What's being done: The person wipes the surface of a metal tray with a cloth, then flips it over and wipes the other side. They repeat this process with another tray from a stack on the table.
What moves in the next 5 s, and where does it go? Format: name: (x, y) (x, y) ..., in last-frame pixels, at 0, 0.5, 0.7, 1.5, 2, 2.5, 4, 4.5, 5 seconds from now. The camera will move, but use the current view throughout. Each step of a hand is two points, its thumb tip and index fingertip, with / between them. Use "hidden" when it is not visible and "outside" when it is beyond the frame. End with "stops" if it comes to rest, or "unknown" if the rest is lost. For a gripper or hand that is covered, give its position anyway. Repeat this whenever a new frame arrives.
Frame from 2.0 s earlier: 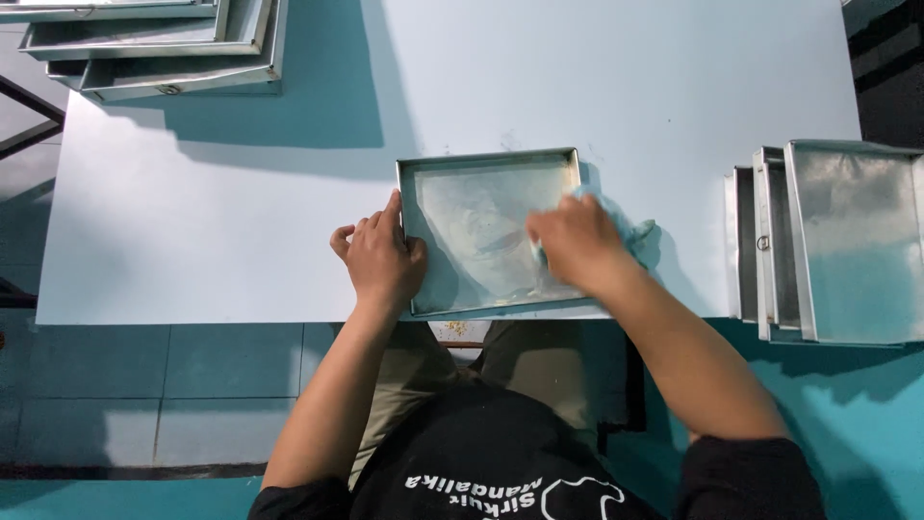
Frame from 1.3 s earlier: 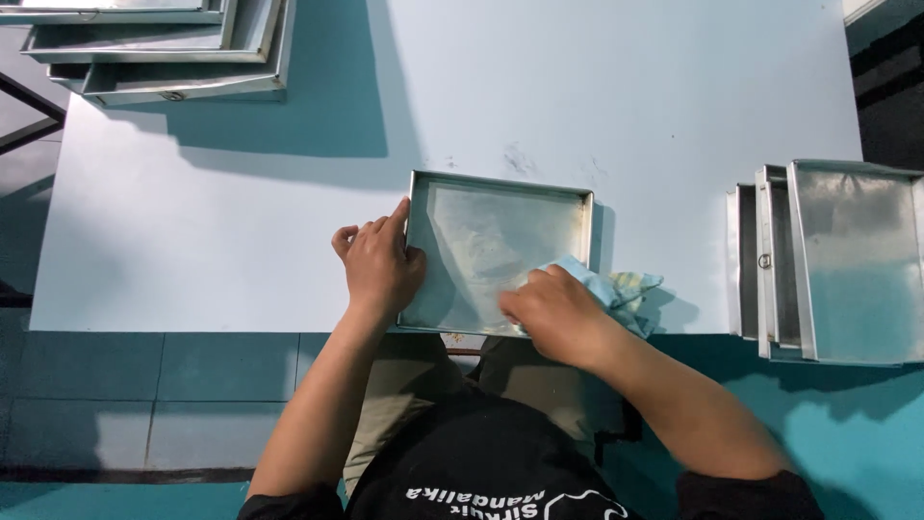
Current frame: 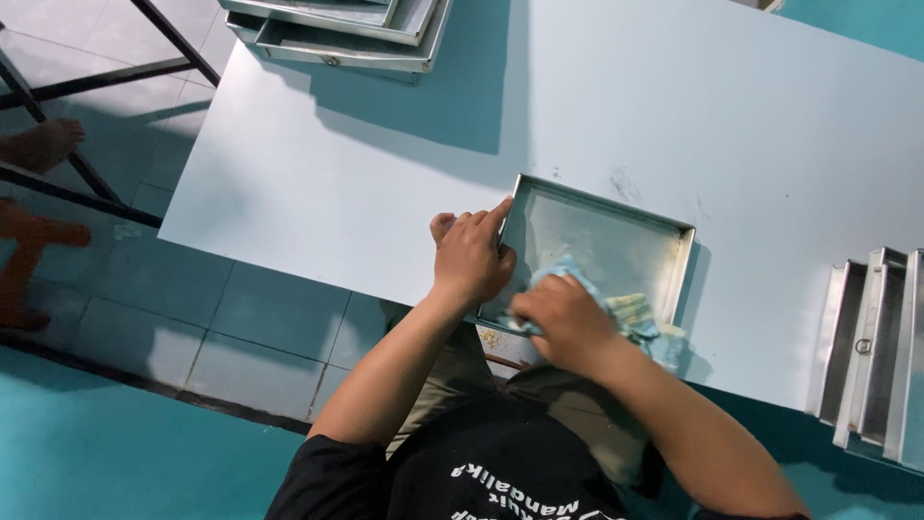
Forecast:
square metal tray: (591, 267) (589, 269) (587, 269) (572, 272) (572, 275) (570, 273) (571, 276) (571, 279) (570, 285)
light blue cloth: (606, 311) (596, 319) (595, 315) (624, 337) (594, 323) (604, 326) (607, 299) (630, 307) (574, 287)
right hand: (535, 325)/(522, 323) (504, 328)/(492, 313) (498, 323)/(492, 306) (610, 283)/(613, 267) (583, 325)/(577, 306) (580, 265)/(595, 250) (538, 267)/(539, 240) (619, 234)/(631, 219) (521, 228)/(522, 213)

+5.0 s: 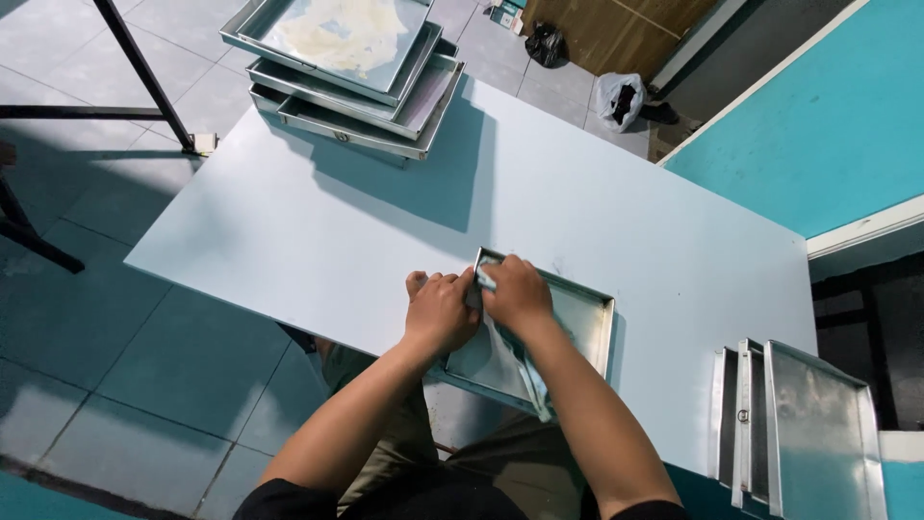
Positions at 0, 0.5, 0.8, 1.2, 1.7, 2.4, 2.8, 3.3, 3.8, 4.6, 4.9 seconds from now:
light blue cloth: (525, 347) (541, 354) (520, 345) (523, 350) (519, 329) (514, 331) (538, 354) (558, 356) (516, 337) (519, 348) (526, 357)
left hand: (473, 304)/(473, 277) (470, 304)/(472, 274) (468, 301)/(470, 271) (472, 307)/(466, 267) (465, 307)/(447, 245) (469, 309)/(464, 261) (461, 307)/(460, 259) (471, 305)/(467, 264) (470, 305)/(463, 263) (472, 305)/(467, 269) (471, 308)/(467, 270)
right hand: (484, 290)/(484, 278) (522, 290)/(522, 280) (487, 278)/(482, 266) (488, 302)/(481, 283) (479, 258)/(478, 249) (479, 264)/(480, 257) (527, 284)/(524, 273) (546, 289)/(556, 288) (475, 276)/(472, 267) (483, 290)/(477, 279) (491, 309)/(485, 295)

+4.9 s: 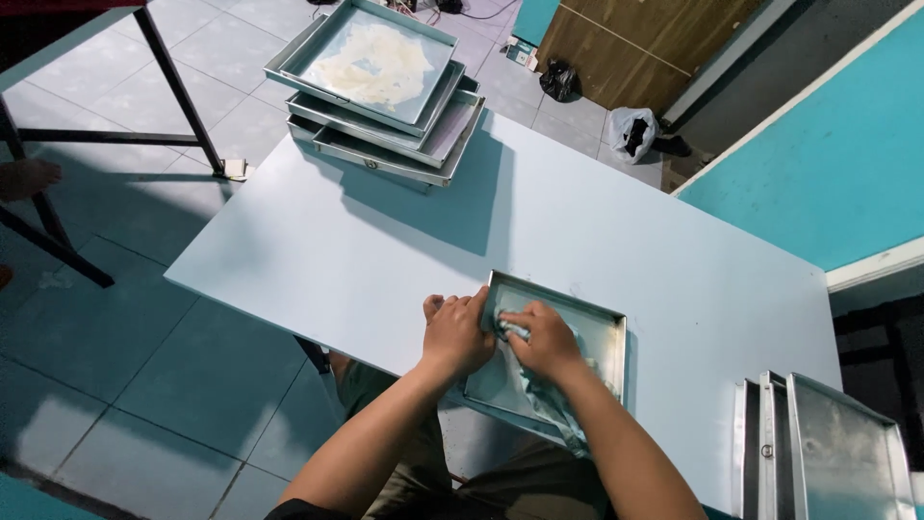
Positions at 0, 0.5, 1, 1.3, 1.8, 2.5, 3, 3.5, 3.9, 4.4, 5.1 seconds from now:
light blue cloth: (543, 383) (538, 380) (575, 405) (568, 405) (570, 406) (564, 394) (560, 392) (559, 404) (543, 382) (569, 408) (583, 423)
left hand: (490, 332)/(486, 294) (490, 332)/(486, 291) (488, 334)/(488, 292) (476, 358)/(467, 322) (474, 382)/(464, 339) (474, 385)/(473, 336) (470, 381)/(466, 336) (470, 369)/(473, 334) stops
right hand: (509, 334)/(503, 320) (503, 317)/(496, 305) (564, 352)/(556, 336) (562, 348)/(555, 333) (563, 346)/(557, 335) (537, 327)/(532, 313) (533, 324)/(526, 310) (542, 337)/(534, 323) (512, 310)/(501, 295) (537, 374)/(517, 359) (552, 397)/(533, 387)

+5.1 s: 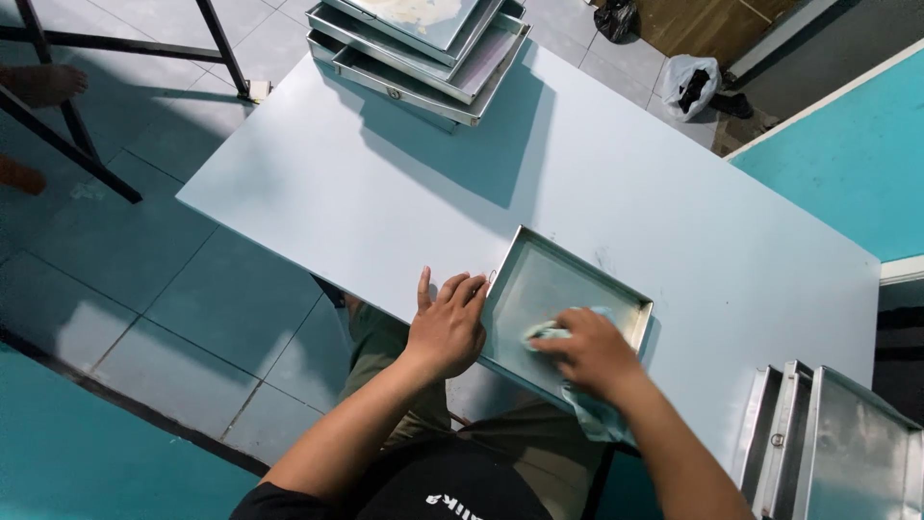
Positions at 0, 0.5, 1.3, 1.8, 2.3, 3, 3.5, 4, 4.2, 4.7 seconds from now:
light blue cloth: (585, 390) (568, 335) (578, 340) (580, 341) (571, 351) (560, 354) (542, 344) (549, 349) (574, 364) (594, 352)
left hand: (481, 323)/(487, 289) (494, 315)/(490, 288) (486, 317)/(494, 291) (490, 317)/(493, 285) (485, 332)/(491, 287) (479, 335)/(497, 280) (483, 338)/(479, 319) (503, 354)/(468, 336) stops
right hand: (557, 361)/(538, 349) (507, 341)/(495, 336) (523, 352)/(506, 349) (500, 341)/(486, 342) (506, 290)/(509, 283) (505, 298)/(500, 284) (530, 252)/(522, 243) (543, 267)/(535, 244) (607, 296)/(602, 288) (533, 310)/(524, 291)

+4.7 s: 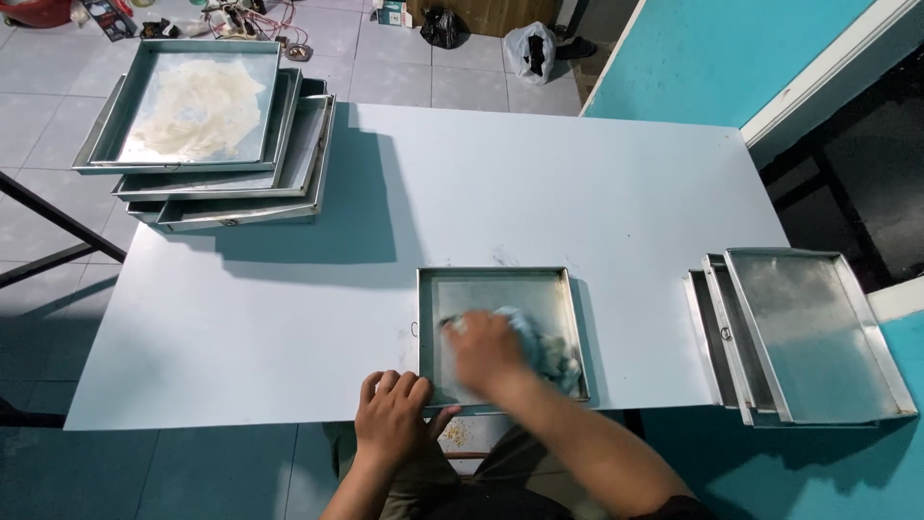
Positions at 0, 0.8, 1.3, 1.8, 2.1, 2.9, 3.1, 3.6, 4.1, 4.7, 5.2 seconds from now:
light blue cloth: (534, 351) (515, 346) (521, 341) (594, 327) (566, 373) (520, 344) (523, 363) (484, 368) (473, 359) (484, 375) (511, 349)
left hand: (459, 403)/(419, 401) (452, 406)/(424, 390) (452, 409)/(430, 392) (454, 408)/(429, 399) (441, 403)/(427, 399) (427, 407)/(416, 392) (430, 407)/(419, 388) (428, 409)/(416, 394) (424, 405)/(413, 394) (421, 406)/(410, 378) (426, 401)/(411, 392)
right hand: (461, 344)/(449, 328) (454, 379)/(432, 374) (491, 385)/(480, 398) (553, 364)/(563, 376) (533, 337)/(519, 338) (468, 385)/(447, 373) (490, 309)/(477, 292) (421, 301)/(416, 283) (412, 304)/(411, 295) (431, 350)/(417, 339) (456, 399)/(441, 401)

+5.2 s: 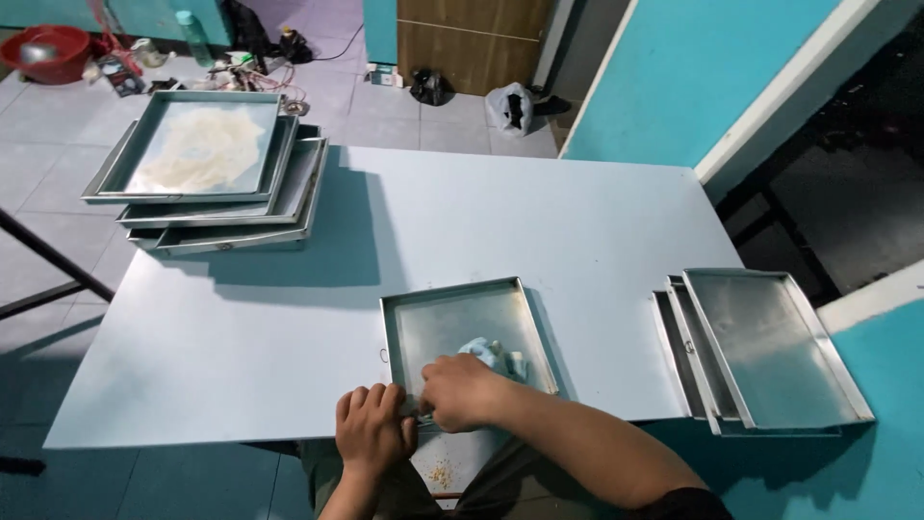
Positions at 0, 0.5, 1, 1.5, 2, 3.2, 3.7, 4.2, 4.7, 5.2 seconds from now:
light blue cloth: (488, 361) (577, 379) (585, 394) (570, 306) (534, 306) (506, 335) (564, 318) (501, 332) (529, 320) (507, 349)
left hand: (408, 415)/(394, 407) (406, 414)/(400, 386) (406, 356)/(381, 324) (401, 342)/(397, 318) (400, 340)/(394, 314) (397, 334)/(397, 312) (402, 331)/(401, 310) (410, 340)/(400, 313) (401, 334)/(401, 312) (403, 334)/(402, 317)
right hand: (435, 408)/(422, 414) (544, 394)/(546, 404) (548, 362)/(536, 364) (521, 308)/(513, 302) (451, 300)/(443, 294) (467, 397)/(439, 410) (523, 351)/(526, 354) (439, 361)/(426, 351) (467, 313)/(466, 301) (466, 408)/(456, 399)

